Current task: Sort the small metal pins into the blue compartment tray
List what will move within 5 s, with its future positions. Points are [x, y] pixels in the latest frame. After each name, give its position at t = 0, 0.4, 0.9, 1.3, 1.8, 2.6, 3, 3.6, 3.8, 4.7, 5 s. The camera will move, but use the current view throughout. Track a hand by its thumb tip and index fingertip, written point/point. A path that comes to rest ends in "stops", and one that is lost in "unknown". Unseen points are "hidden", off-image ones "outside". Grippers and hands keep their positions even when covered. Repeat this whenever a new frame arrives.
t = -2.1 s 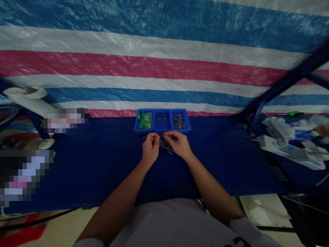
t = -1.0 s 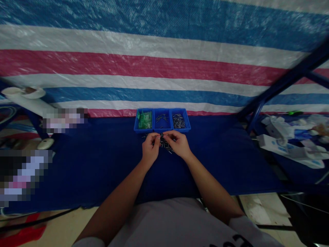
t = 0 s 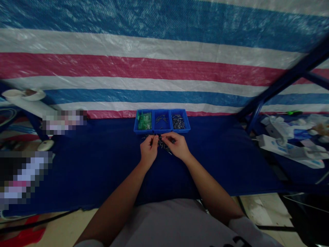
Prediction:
right hand: [163, 138]/[161, 136] [163, 138]/[162, 135] [162, 138]/[160, 136] [163, 137]/[161, 135] [163, 137]/[162, 135] [162, 140]/[159, 139] [164, 136]/[162, 135] [163, 138]/[162, 139] [163, 138]/[162, 142] [164, 137]/[163, 142] [163, 138]/[162, 139]

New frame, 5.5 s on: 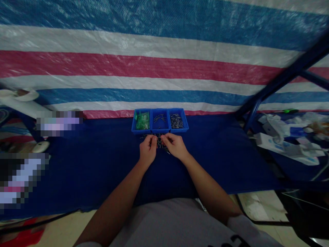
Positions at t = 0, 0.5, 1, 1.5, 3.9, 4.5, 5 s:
small metal pin: [159, 137] [159, 138] [158, 138] [159, 138] [170, 130] stops
right hand: [162, 137]/[162, 143] [161, 137]/[162, 143] [161, 138]/[161, 140] [161, 137]/[162, 142] [172, 128]/[170, 130] stops

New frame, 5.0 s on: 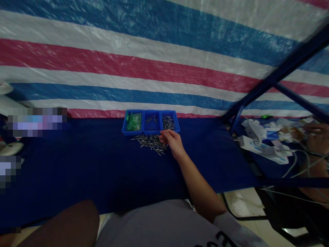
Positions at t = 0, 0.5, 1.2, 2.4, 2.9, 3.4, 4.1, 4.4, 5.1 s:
small metal pin: [160, 133] [158, 135] [153, 142] [154, 141] [156, 141] [156, 141] [151, 138] stops
right hand: [162, 131]/[160, 133] [158, 135]/[157, 137] [156, 145]/[152, 144] [156, 145]/[149, 140] [159, 138]/[157, 129] [159, 137]/[160, 130] [154, 137]/[153, 137] stops

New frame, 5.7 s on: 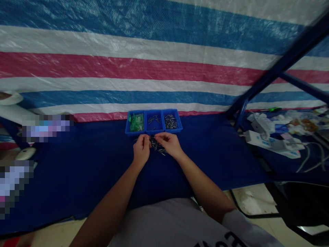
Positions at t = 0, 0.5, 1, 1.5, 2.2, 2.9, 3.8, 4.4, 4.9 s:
left hand: [148, 136]/[150, 139] [150, 137]/[151, 138] [153, 138]/[152, 136] [150, 137]/[152, 144] [151, 138]/[153, 145] [153, 139]/[153, 140] stops

